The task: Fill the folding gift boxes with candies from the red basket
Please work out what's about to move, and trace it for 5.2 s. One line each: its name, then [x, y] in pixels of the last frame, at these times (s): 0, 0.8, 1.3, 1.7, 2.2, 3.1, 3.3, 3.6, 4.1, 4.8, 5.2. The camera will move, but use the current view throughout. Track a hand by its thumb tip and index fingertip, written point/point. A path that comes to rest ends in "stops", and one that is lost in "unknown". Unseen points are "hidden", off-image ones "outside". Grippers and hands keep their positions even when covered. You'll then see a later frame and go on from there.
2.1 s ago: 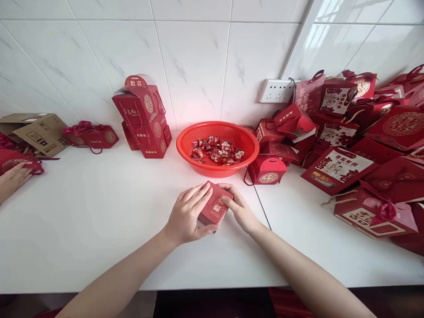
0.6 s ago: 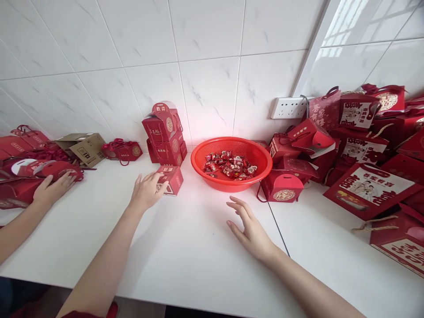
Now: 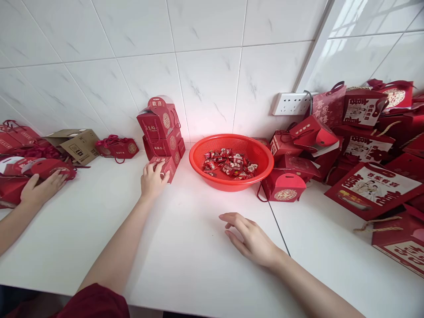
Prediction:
red gift box with white lining and cord handles: [284, 186] [284, 186] [284, 186] [284, 186] [287, 185] [235, 218] [228, 222] [225, 224] [227, 218] [226, 209] [235, 219]
left hand: [168, 172]/[164, 162] [165, 173]/[163, 166] [165, 172]/[163, 163] [168, 170]/[165, 161] [184, 185]/[186, 173] [217, 231]/[234, 220] [220, 235]/[230, 219] [223, 249]/[219, 214] [225, 243]/[220, 204] [217, 220]/[215, 190] [226, 240]/[222, 228]
right hand: [232, 232]/[221, 220] [232, 232]/[222, 223] [231, 234]/[220, 225] [230, 236]/[219, 225] [269, 194]/[268, 180] [241, 240]/[226, 237] [234, 271]/[216, 247] [235, 247]/[221, 229] [241, 233]/[236, 221] [245, 218]/[240, 215] [255, 229]/[236, 213]

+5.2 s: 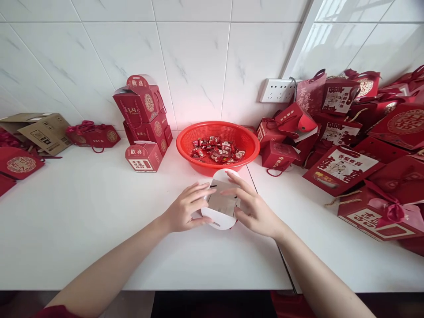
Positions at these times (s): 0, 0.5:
right hand: [240, 209]/[222, 195] [237, 193]/[228, 183]

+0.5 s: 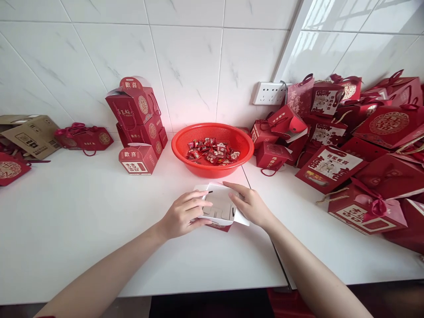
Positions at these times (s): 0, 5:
left hand: [209, 221]/[204, 220] [214, 238]/[229, 193]
right hand: [232, 194]/[223, 184] [228, 168]/[223, 162]

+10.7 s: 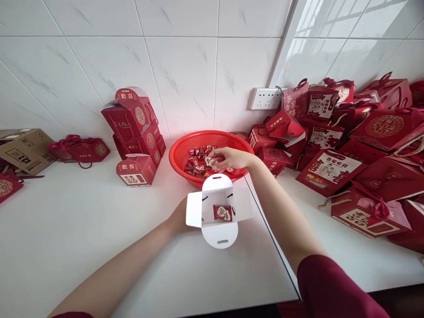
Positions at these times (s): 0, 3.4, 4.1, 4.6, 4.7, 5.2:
small red wrapped candy: [212, 162] [221, 208] stops
right hand: [214, 171]/[207, 163] [223, 165]/[223, 169] stops

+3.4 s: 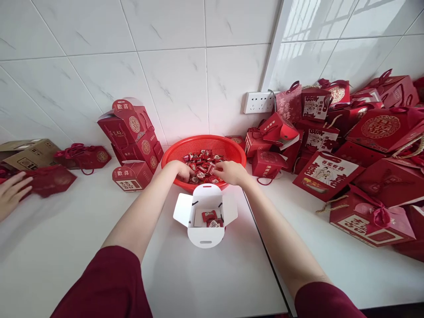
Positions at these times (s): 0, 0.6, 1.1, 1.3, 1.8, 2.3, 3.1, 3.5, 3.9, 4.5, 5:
red and gold candy packet: hidden hidden hidden hidden hidden hidden hidden hidden hidden [197, 160] [206, 194]
right hand: [213, 170]/[215, 175] [213, 171]/[215, 174] [214, 170]/[217, 174] [214, 170]/[217, 174] [215, 170]/[217, 174] [213, 168]/[214, 173] [212, 168]/[214, 173] [212, 167]/[215, 173] [215, 165]/[216, 171] [206, 153]/[196, 174] [201, 197]/[191, 173]

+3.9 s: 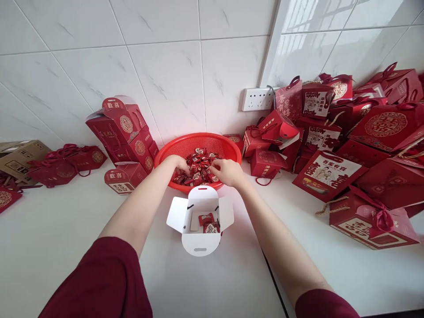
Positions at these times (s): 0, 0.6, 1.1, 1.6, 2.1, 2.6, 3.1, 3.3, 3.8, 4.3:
red gift box with white lining and cord handles: [201, 221] [201, 221] [201, 221] [206, 226] [201, 242] [194, 224] stops
red and gold candy packet: hidden [194, 162] [202, 198] [193, 226] stops
left hand: [191, 177]/[187, 173] [183, 156]/[181, 159] [185, 200]/[188, 196] [198, 204]/[193, 207] [194, 205]/[188, 212] [185, 189]/[194, 185] stops
right hand: [212, 167]/[214, 173] [201, 156]/[192, 178] [194, 208]/[183, 181] [210, 199]/[203, 198] [219, 183]/[213, 183] [211, 187]/[203, 186] [197, 160]/[198, 158] [203, 166]/[206, 164] [197, 173]/[192, 161] [202, 175]/[199, 166]

